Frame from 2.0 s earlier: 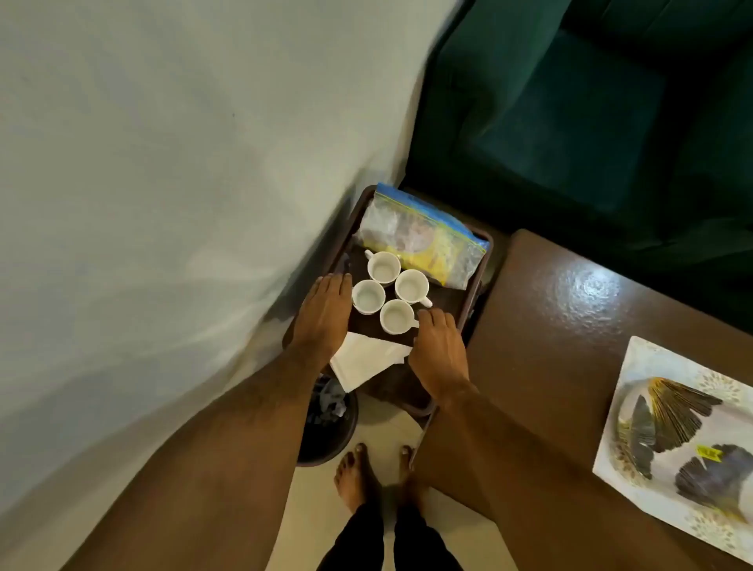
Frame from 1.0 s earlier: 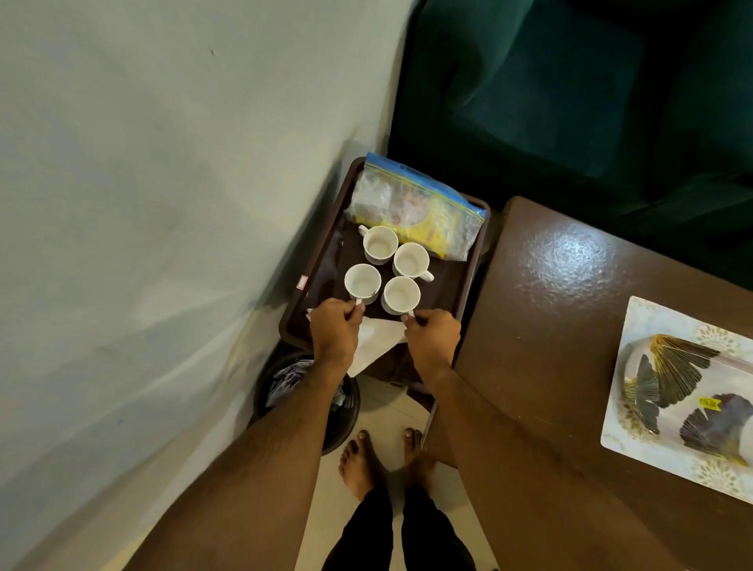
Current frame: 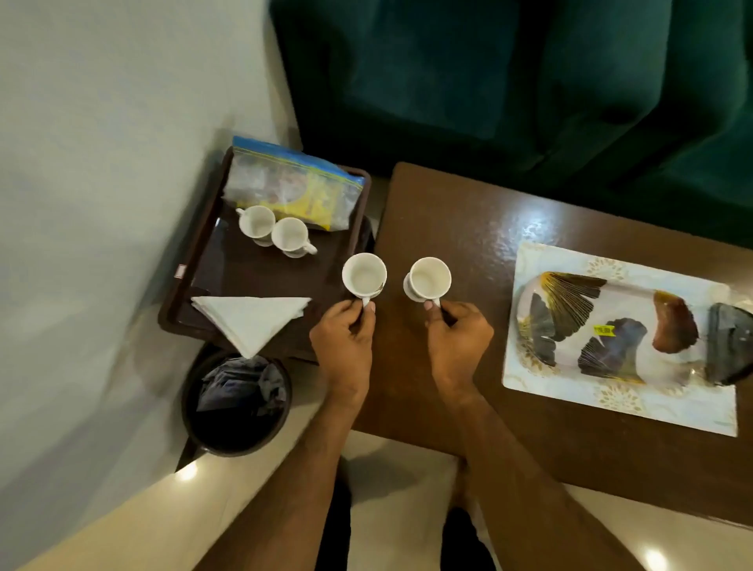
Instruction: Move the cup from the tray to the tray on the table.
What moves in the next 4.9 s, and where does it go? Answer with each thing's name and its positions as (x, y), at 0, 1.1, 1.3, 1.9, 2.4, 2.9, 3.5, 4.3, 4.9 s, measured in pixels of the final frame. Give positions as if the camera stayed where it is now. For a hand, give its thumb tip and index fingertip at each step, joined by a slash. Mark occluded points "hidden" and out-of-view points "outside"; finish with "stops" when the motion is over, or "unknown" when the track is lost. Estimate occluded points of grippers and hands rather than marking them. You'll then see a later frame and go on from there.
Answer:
white cup: (365, 276) (591, 342) (591, 342) (585, 341) (582, 340) (583, 340) (587, 340) (583, 346) (583, 346)
white cup: (428, 279) (654, 353) (649, 353) (640, 350) (638, 350) (641, 352) (648, 353) stops
left hand: (369, 300)/(369, 301) (609, 368)/(601, 361) (609, 369)/(600, 361) (604, 367)/(598, 360) (607, 367)/(597, 359) (608, 366)/(599, 358) (610, 367)/(602, 360) (381, 312)/(370, 293) (229, 246)/(227, 211)
right hand: (431, 302)/(432, 303) (653, 374)/(651, 374) (650, 375)/(647, 375) (640, 373)/(642, 369) (640, 371)/(639, 370) (642, 374)/(640, 376) (650, 371)/(669, 372) (422, 302)/(439, 277) (300, 256)/(311, 230)

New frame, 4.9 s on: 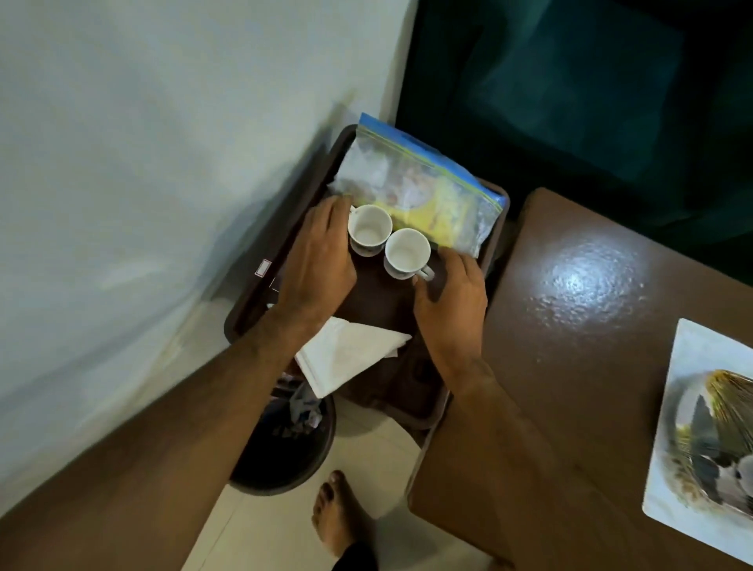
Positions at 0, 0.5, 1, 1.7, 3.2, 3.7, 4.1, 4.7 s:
white cup: (369, 228) (365, 233) (367, 239) (520, 276) outside outside outside outside
white cup: (407, 253) (409, 254) (411, 254) (574, 280) outside outside outside outside
left hand: (334, 248)/(344, 204) (333, 238)/(338, 222) (354, 254)/(352, 279) (519, 305)/(511, 325) outside outside outside outside
right hand: (419, 281)/(441, 250) (421, 277)/(425, 270) (420, 274)/(418, 283) (591, 315)/(587, 316) outside outside outside outside

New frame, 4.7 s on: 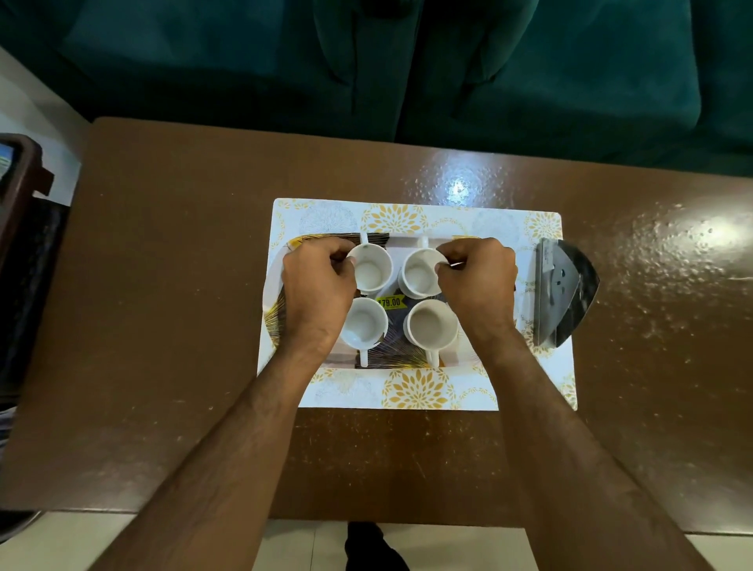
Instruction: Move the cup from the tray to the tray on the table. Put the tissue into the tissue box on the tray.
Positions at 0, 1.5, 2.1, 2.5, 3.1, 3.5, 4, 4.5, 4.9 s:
left hand: (351, 255)/(357, 248) (341, 300)/(331, 294) (350, 314)/(348, 302) (351, 314)/(349, 301) (211, 312)/(203, 288) outside outside outside outside
right hand: (446, 267)/(436, 251) (443, 302)/(467, 296) (441, 323)/(447, 311) (440, 323)/(448, 313) (295, 313)/(313, 278) outside outside outside outside

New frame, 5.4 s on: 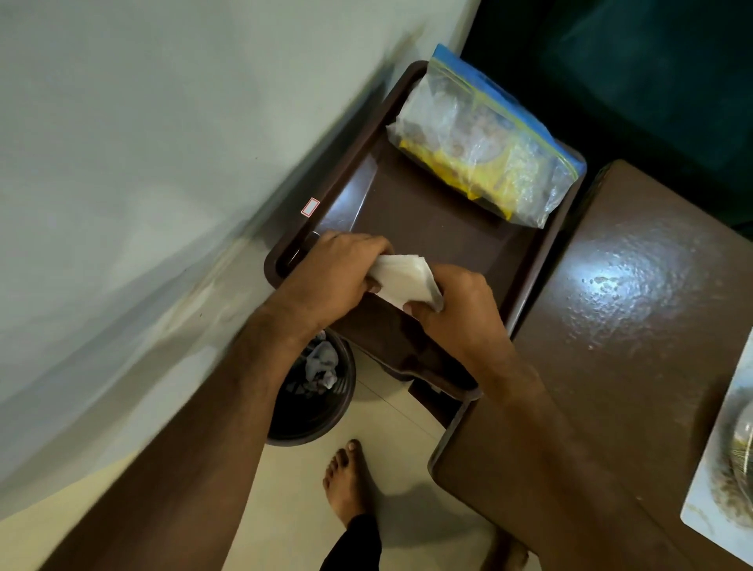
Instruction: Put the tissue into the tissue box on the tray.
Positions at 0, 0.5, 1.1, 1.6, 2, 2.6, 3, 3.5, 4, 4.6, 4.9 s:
folded white tissues: (402, 279) (400, 279) (468, 261) outside outside outside outside outside outside outside outside
left hand: (381, 286)/(390, 249) (381, 281)/(386, 252) (429, 254)/(437, 232) (695, 349)/(725, 335) outside outside outside outside outside outside outside
right hand: (407, 304)/(418, 271) (410, 309)/(416, 267) (466, 295)/(478, 262) (719, 399)/outside outside outside outside outside outside outside outside

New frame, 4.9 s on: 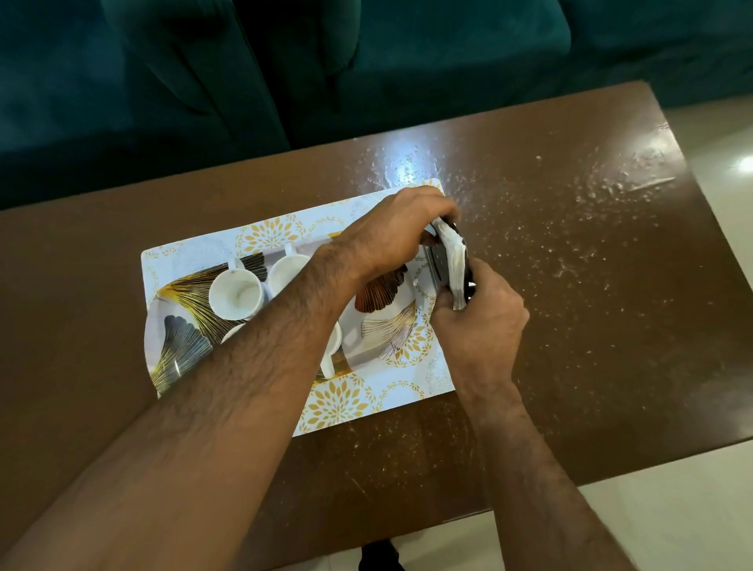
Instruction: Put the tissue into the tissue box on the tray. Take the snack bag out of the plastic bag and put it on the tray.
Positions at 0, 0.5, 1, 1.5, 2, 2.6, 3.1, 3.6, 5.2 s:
folded white tissues: (453, 257) (445, 255) (363, 284) hidden hidden hidden hidden hidden hidden
left hand: (411, 234)/(451, 223) (414, 237)/(436, 197) (167, 291)/(137, 220) outside outside outside outside outside unknown
right hand: (444, 287)/(455, 265) (443, 282)/(480, 250) (204, 304)/(220, 239) outside outside outside outside outside outside

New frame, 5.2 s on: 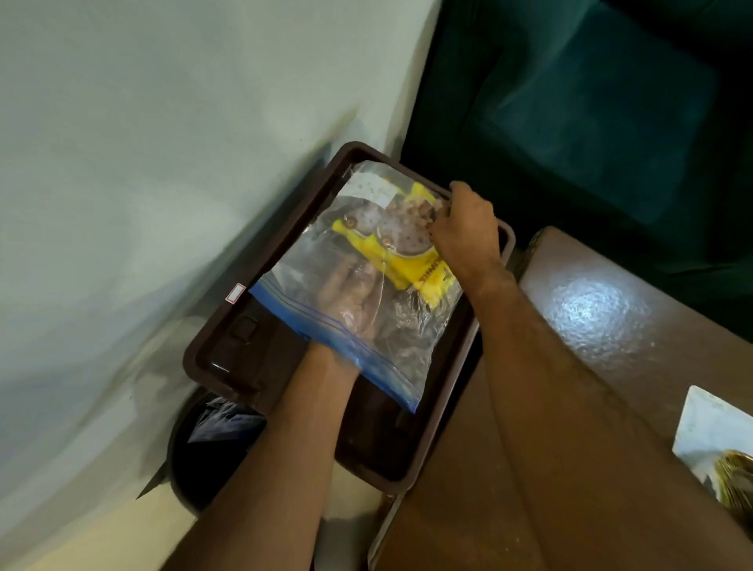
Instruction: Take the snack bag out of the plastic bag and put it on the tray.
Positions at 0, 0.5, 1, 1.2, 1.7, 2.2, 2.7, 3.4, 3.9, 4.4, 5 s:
clear zip bag with blue seal: (367, 280) (369, 277) (387, 255) (388, 256) (407, 254) (471, 198) (512, 180) (420, 261) (417, 294) (405, 287) (422, 331)
yellow snack packet: (400, 241) (385, 267) (374, 288) (373, 290) (378, 301) (368, 317) (375, 317) (386, 329) stops
right hand: (449, 206)/(452, 192) (437, 214)/(433, 216) (480, 173)/(509, 145) (455, 220)/(518, 199) (446, 245)/(465, 240) (506, 205)/(517, 202) (540, 200)/(553, 193) (459, 252)/(470, 238) (499, 262)/(525, 254) (436, 350)/(466, 261) (428, 341)/(461, 304)

